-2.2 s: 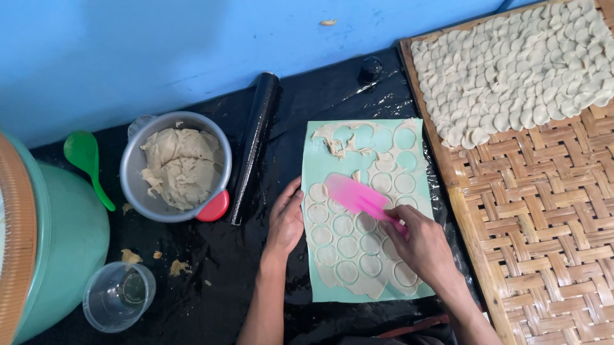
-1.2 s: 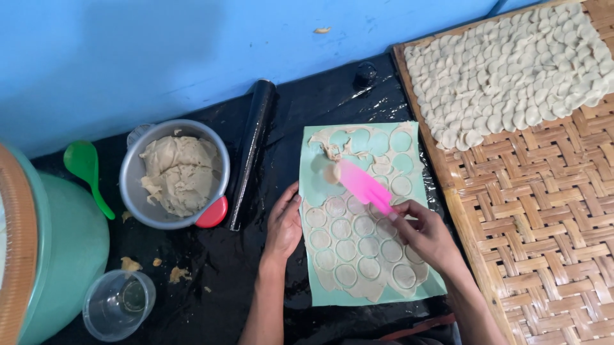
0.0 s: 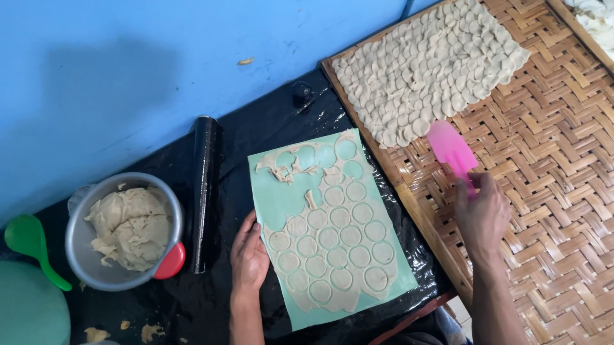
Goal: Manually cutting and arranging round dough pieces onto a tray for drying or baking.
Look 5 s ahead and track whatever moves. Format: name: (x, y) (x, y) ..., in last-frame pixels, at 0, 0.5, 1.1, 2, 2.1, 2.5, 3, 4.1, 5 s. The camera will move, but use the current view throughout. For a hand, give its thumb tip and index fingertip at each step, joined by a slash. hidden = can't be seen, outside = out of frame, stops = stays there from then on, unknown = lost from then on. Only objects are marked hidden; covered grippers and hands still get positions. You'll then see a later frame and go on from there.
pink plastic spatula: (455, 154) (425, 162) (371, 184) (389, 190) (387, 190) (389, 183) (462, 147) (398, 192) (383, 203)
green plastic sheet with cut dough: (325, 227) (325, 225) (323, 211) (323, 214) (324, 213) (324, 213) (322, 215) (316, 210) (315, 210)
round dough piece: (356, 191) (356, 191) (357, 186) (358, 179) (355, 180) (361, 167) (436, 123) hidden hidden
round dough piece: (362, 213) (362, 213) (362, 213) (362, 213) (362, 213) (362, 213) (362, 213) (362, 213) (349, 196)
left hand: (257, 225)/(263, 207) (252, 215)/(260, 204) (248, 183)/(264, 174) (251, 185)/(266, 176) (251, 185)/(266, 176) (251, 186)/(266, 176) (252, 186)/(267, 176) (242, 186)/(258, 175) (240, 186)/(256, 175)
right hand: (463, 180)/(473, 180) (435, 191)/(444, 187) (395, 209)/(400, 201) (408, 214)/(415, 206) (407, 215)/(413, 207) (413, 213)/(412, 212) (471, 180)/(474, 179) (419, 218)/(426, 211) (410, 230)/(412, 222)

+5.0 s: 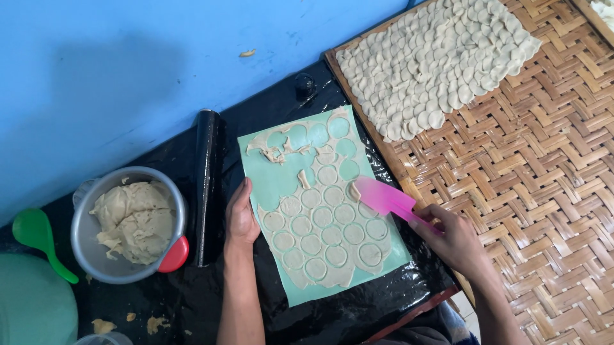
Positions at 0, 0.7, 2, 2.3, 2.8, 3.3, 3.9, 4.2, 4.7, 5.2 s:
pink plastic spatula: (388, 199) (476, 143) (442, 164) (417, 184) (412, 188) (406, 188) (411, 188) (404, 190) (416, 173) (489, 136)
green plastic sheet with cut dough: (319, 205) (319, 207) (329, 204) (321, 180) (320, 180) (319, 180) (322, 180) (322, 180) (320, 182) (338, 182)
round dough piece: (354, 191) (448, 118) hidden hidden hidden hidden hidden hidden hidden hidden
round dough piece: (367, 209) (367, 209) (367, 209) (367, 209) (367, 209) (367, 209) (367, 209) (369, 176) (386, 151) (470, 107)
left hand: (245, 180)/(261, 169) (248, 180)/(264, 169) (267, 162)/(275, 155) (249, 153)/(257, 142) (246, 154)/(255, 140) (245, 153)/(255, 139) (246, 155)/(254, 140) (247, 155)/(255, 141) (246, 156)/(255, 142) (265, 152)/(275, 140)
right hand: (414, 226)/(417, 218) (480, 176)/(487, 174) (453, 200)/(461, 193) (436, 215)/(444, 209) (430, 218)/(438, 212) (425, 218)/(432, 211) (429, 215)/(437, 210) (425, 217)/(431, 211) (439, 207)/(436, 205) (496, 169)/(497, 171)

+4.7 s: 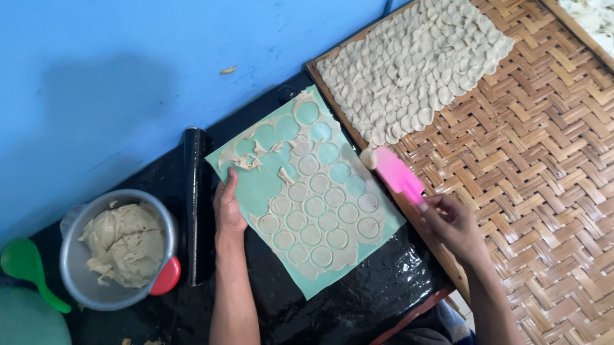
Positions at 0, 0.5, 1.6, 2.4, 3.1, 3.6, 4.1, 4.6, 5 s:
pink plastic spatula: (400, 176) (467, 136) (391, 181) (373, 177) (367, 176) (405, 153) (473, 129) (483, 132) (395, 158)
green plastic sheet with cut dough: (307, 192) (325, 191) (335, 195) stops
round dough piece: (368, 158) (462, 108) hidden hidden hidden hidden hidden hidden hidden
round dough piece: (308, 165) (308, 165) (308, 165) (331, 167) (331, 166) (373, 134) (446, 107) (444, 110) hidden
left hand: (230, 172)/(240, 156) (250, 167)/(260, 154) (265, 169)/(274, 155) (258, 163)/(272, 151) stops
right hand: (424, 208)/(422, 207) (476, 168)/(478, 169) (412, 210)/(418, 203) (391, 203)/(402, 200) (390, 200)/(393, 198) (424, 185)/(424, 185) (480, 160)/(483, 160) (490, 163)/(500, 163) (417, 187)/(422, 180)

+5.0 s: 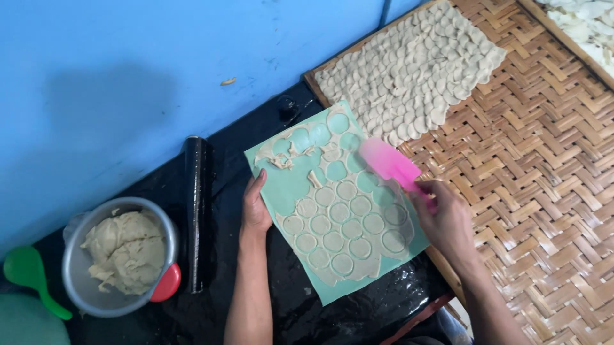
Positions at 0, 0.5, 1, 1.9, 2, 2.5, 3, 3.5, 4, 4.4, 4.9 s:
pink plastic spatula: (393, 166) (359, 166) (354, 172) (333, 188) (336, 182) (369, 166) (370, 160) (365, 159) (360, 160) (363, 167) (356, 166)
right hand: (416, 194)/(420, 187) (380, 192)/(387, 184) (376, 195)/(382, 187) (357, 204)/(356, 194) (360, 203)/(361, 194) (386, 190)/(394, 183) (385, 184)/(393, 177) (383, 183)/(389, 175) (378, 185)/(385, 179) (381, 189)/(390, 185) (376, 189)/(383, 185)

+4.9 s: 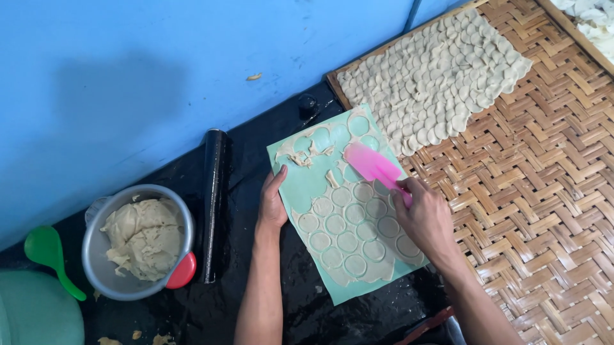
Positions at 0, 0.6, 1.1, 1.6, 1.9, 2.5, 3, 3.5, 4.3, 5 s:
pink plastic spatula: (375, 167) (385, 163) (391, 166) (397, 176) (392, 168) (379, 166) (399, 155) (502, 143) (464, 148) (407, 200)
round dough piece: (346, 153) (346, 153) (346, 153) (346, 153) (346, 153) (348, 154) (372, 136) (483, 117) hidden hidden
right hand: (394, 192)/(401, 188) (403, 190)/(410, 184) (408, 191)/(415, 183) (415, 199)/(426, 195) (409, 192)/(419, 187) (400, 190)/(404, 186) (420, 186)/(418, 184) (507, 174)/(513, 174) (477, 183)/(484, 178) (429, 228)/(435, 218)

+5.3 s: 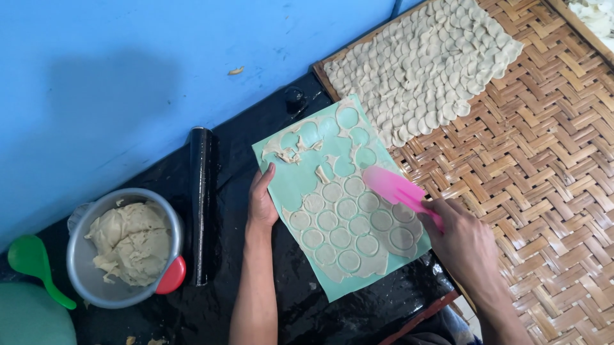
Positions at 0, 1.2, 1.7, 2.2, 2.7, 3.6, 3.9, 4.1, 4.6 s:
pink plastic spatula: (397, 191) (397, 179) (497, 125) (504, 120) (387, 175) (368, 181) (372, 202) stops
round dough piece: (354, 186) (365, 166) (473, 102) (470, 101) hidden hidden hidden hidden hidden
right hand: (418, 217)/(428, 207) (424, 207)/(423, 201) (501, 156)/(507, 154) (512, 153)/(523, 148) (415, 204)/(417, 194) (391, 209)/(394, 198) (400, 229)/(402, 218) stops

